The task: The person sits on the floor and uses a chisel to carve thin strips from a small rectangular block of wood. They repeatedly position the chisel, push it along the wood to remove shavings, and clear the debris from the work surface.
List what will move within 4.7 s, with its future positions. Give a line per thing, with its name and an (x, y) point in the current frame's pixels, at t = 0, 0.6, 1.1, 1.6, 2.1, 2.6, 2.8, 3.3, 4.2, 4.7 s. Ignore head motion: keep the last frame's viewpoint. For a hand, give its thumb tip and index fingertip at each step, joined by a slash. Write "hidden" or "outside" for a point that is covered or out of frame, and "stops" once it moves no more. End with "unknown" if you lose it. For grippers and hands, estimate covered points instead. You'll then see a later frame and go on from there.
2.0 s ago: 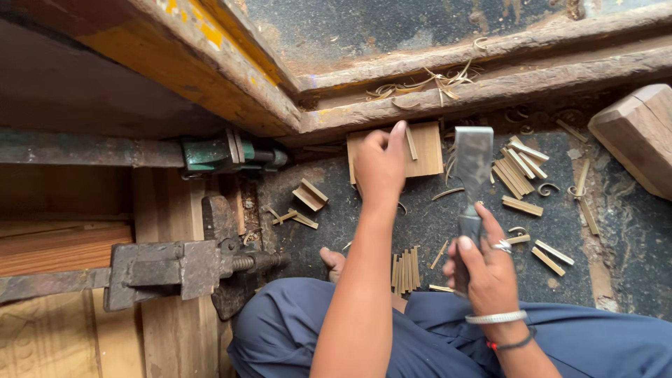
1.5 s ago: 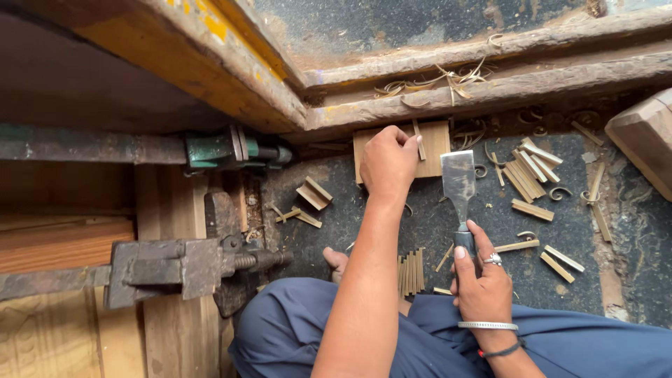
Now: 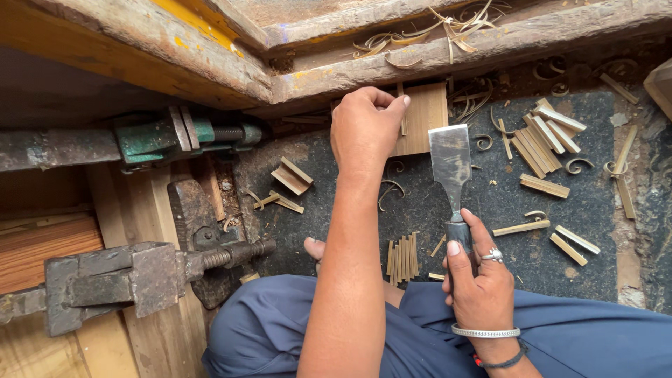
wide-bladed chisel: (456, 210) (443, 211) (448, 209) (446, 194) (425, 148) (513, 187) (503, 202) (449, 206) (460, 207) (450, 206)
thin wooden strip: (401, 109) (411, 108) (414, 106) (414, 102) (417, 96) (420, 89) (421, 87) (411, 101) stops
left hand: (404, 101)/(394, 108) (418, 98)/(403, 109) (422, 98)/(408, 112) (446, 163)/(386, 124) (428, 121)/(367, 102) (431, 99)/(413, 98) (429, 98)/(422, 101) (413, 105)/(389, 112) (404, 108)/(403, 107) (423, 122)/(411, 145)
right hand: (451, 246)/(464, 212) (444, 245)/(454, 212) (447, 242)/(458, 209) (449, 227)/(458, 194) (419, 178)/(429, 149) (518, 210)/(523, 178) (501, 223)/(508, 193) (456, 229)/(456, 196) (464, 230)/(466, 200) (447, 237)/(457, 203)

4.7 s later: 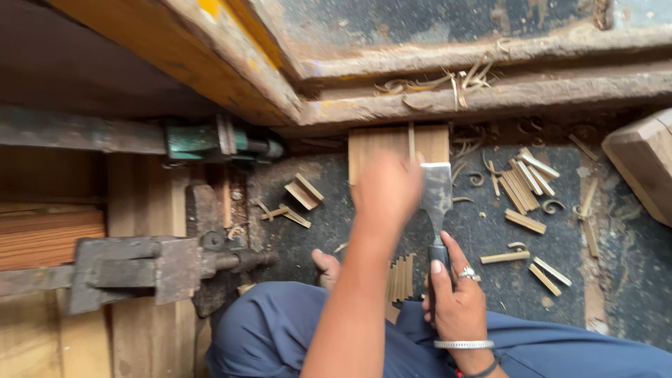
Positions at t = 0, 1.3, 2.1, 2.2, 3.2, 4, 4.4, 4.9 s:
wide-bladed chisel: (438, 237) (435, 185) (467, 217) (468, 218) (424, 235) (418, 188) (435, 184) (429, 216)
left hand: (420, 160)/(408, 180) (444, 156)/(424, 168) (430, 144)/(415, 150) (429, 142)/(414, 151) (431, 208)/(409, 213) (425, 176)/(410, 184) (436, 169)/(422, 179) (434, 195)/(418, 208)
right hand: (435, 265)/(444, 236) (433, 208)/(438, 186) (448, 250)/(480, 220) (447, 251)/(479, 220) (428, 260)/(431, 233) (426, 216)/(428, 192) (443, 200)/(435, 175) (438, 233)/(430, 212)

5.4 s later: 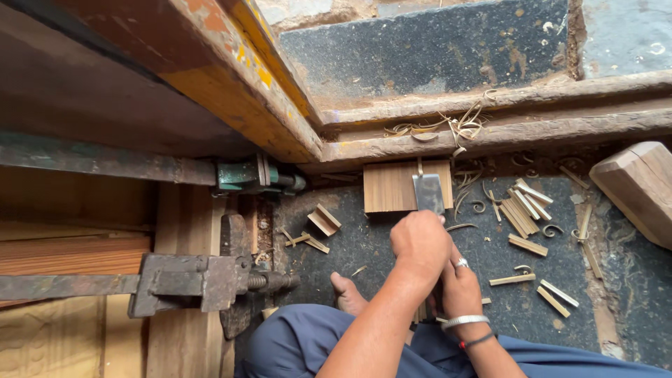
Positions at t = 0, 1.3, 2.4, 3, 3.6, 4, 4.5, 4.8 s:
wide-bladed chisel: (433, 215) (468, 259) (454, 269) (458, 223) (478, 232) (499, 262) (468, 262) (446, 267)
left hand: (442, 219)/(433, 232) (433, 192)/(422, 199) (457, 243)/(439, 258) (460, 237)/(457, 242) (441, 194)/(422, 198) (436, 185)/(422, 188) (420, 185)/(413, 193) (451, 246)/(428, 253)
right hand: (444, 257)/(440, 239) (477, 274)/(475, 254) (458, 290)/(460, 270) (476, 276)/(478, 253) (483, 248)/(483, 225) (502, 283)/(505, 260) (471, 282)/(475, 257) (450, 293)/(457, 265)

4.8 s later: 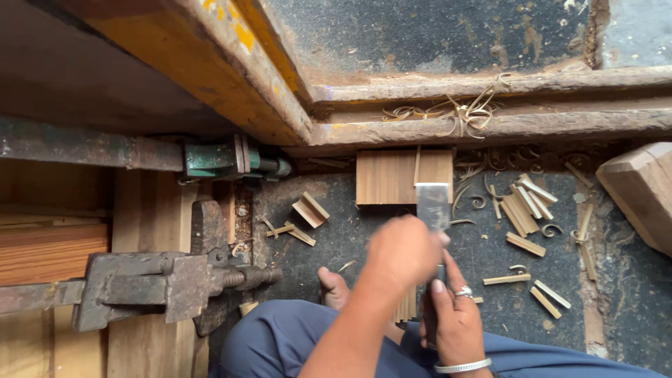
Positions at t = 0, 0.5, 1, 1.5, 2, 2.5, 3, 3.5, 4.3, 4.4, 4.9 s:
wide-bladed chisel: (435, 257) (428, 232) (436, 200) (516, 239) (543, 260) (545, 256) (532, 264) (536, 268) (630, 304) (617, 293) (584, 285)
thin wooden strip: (417, 167) (417, 167) (420, 160) (424, 152) (490, 183) (493, 265) (465, 244) (469, 262) stops
thin wooden strip: (506, 279) (506, 279) (506, 279) (506, 279) (506, 279) (506, 279) (506, 279) (506, 279) (510, 259) (503, 251) (418, 175)
left hand: (442, 237)/(418, 243) (438, 230)/(422, 237) (441, 184)/(429, 198) (438, 158)/(418, 152) (471, 181)/(461, 173) (468, 222)/(469, 210) (437, 234)/(425, 227) (410, 241)/(401, 235) (473, 255)/(476, 240) (473, 243)/(471, 235) (406, 178)/(402, 170)
right hand: (438, 285)/(446, 255) (428, 276)/(433, 254) (433, 230)/(436, 209) (514, 262)/(520, 235) (537, 289)/(551, 260) (538, 278)/(550, 248) (525, 283)/(538, 253) (532, 287)/(539, 259) (617, 325)/(639, 295) (602, 316)/(623, 286) (568, 309)/(590, 278)

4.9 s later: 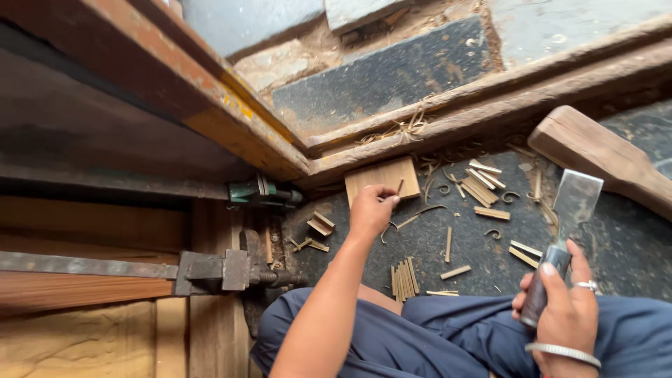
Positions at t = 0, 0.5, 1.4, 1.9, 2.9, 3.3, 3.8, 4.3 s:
wide-bladed chisel: (558, 247) (510, 249) (437, 257) (434, 257) (420, 214) (487, 234) (460, 238) (438, 250)
thin wooden strip: (399, 190) (399, 181) (400, 187) (400, 187) (399, 180) stops
left hand: (397, 197)/(393, 192) (403, 186)/(397, 186) (430, 236)/(422, 256) (428, 236)/(420, 253) (419, 195)/(413, 209) (410, 182)/(403, 192) (411, 187)/(401, 197) (420, 205)/(409, 228)
right hand: (547, 269)/(566, 240) (501, 271)/(516, 243) (443, 274)/(442, 255) (442, 277)/(438, 256) (421, 225)/(419, 209) (494, 244)/(492, 225) (462, 251)/(464, 233) (435, 270)/(445, 246)

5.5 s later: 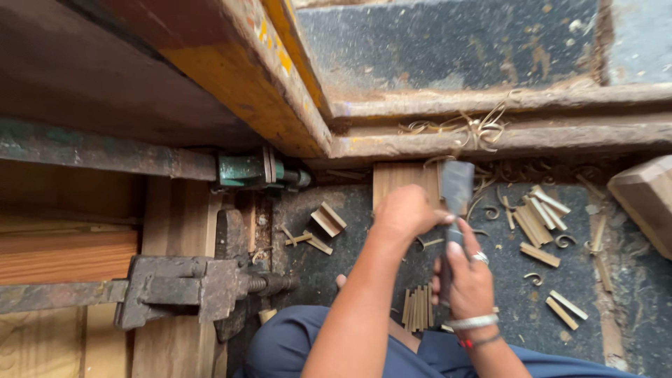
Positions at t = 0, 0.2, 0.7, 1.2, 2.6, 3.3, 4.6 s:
wide-bladed chisel: (453, 229) (525, 245) (502, 255) (483, 257) (454, 223) (473, 260) (427, 238)
thin wooden strip: (439, 181) (441, 177) (476, 198) (424, 180) (427, 173) stops
left hand: (447, 217)/(423, 213) (449, 192)/(428, 194) (458, 212)/(451, 211) (429, 192)/(421, 193) (453, 212)/(429, 212) (434, 177)/(420, 191) (436, 225)/(420, 236)
right hand: (455, 248)/(462, 223) (531, 265)/(533, 236) (499, 276)/(510, 248) (480, 279)/(489, 253) (458, 243)/(460, 218) (472, 276)/(481, 254) (428, 263)/(430, 239)

